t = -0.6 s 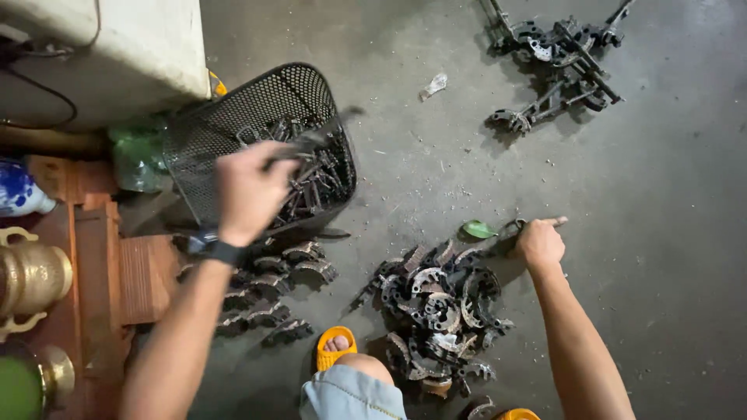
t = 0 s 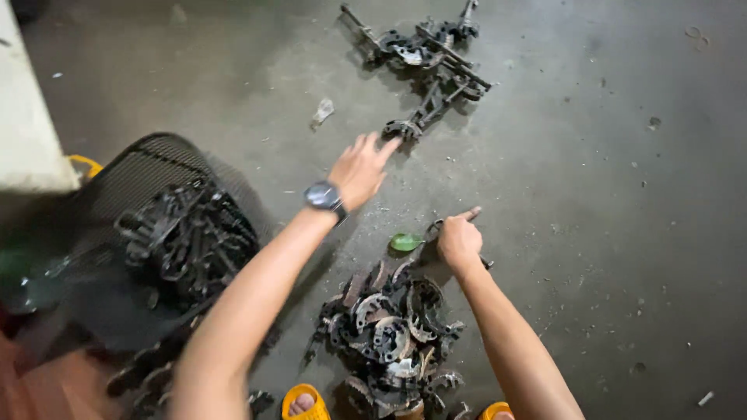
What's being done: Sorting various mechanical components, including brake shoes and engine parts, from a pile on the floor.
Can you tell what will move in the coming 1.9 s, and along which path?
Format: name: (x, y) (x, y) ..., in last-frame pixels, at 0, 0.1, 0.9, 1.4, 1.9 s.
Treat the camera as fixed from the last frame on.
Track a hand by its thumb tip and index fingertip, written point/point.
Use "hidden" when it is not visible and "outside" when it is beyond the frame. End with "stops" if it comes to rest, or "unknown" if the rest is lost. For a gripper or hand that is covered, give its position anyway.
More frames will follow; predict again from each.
brake shoe piece with long bolt: (416, 121) (416, 121) (339, 202) (364, 232) (375, 251)
dark metal hand tool: (441, 236) (443, 237) (446, 228) (417, 223) (423, 228)
left hand: (381, 174)/(395, 137) (402, 154)/(418, 114) (323, 209)/(330, 207) (343, 253)/(340, 233) (371, 285)/(356, 261)
right hand: (450, 232)/(481, 209) (451, 237)/(482, 211) (456, 220)/(481, 200) (405, 222)/(406, 229) (413, 228)/(416, 237)

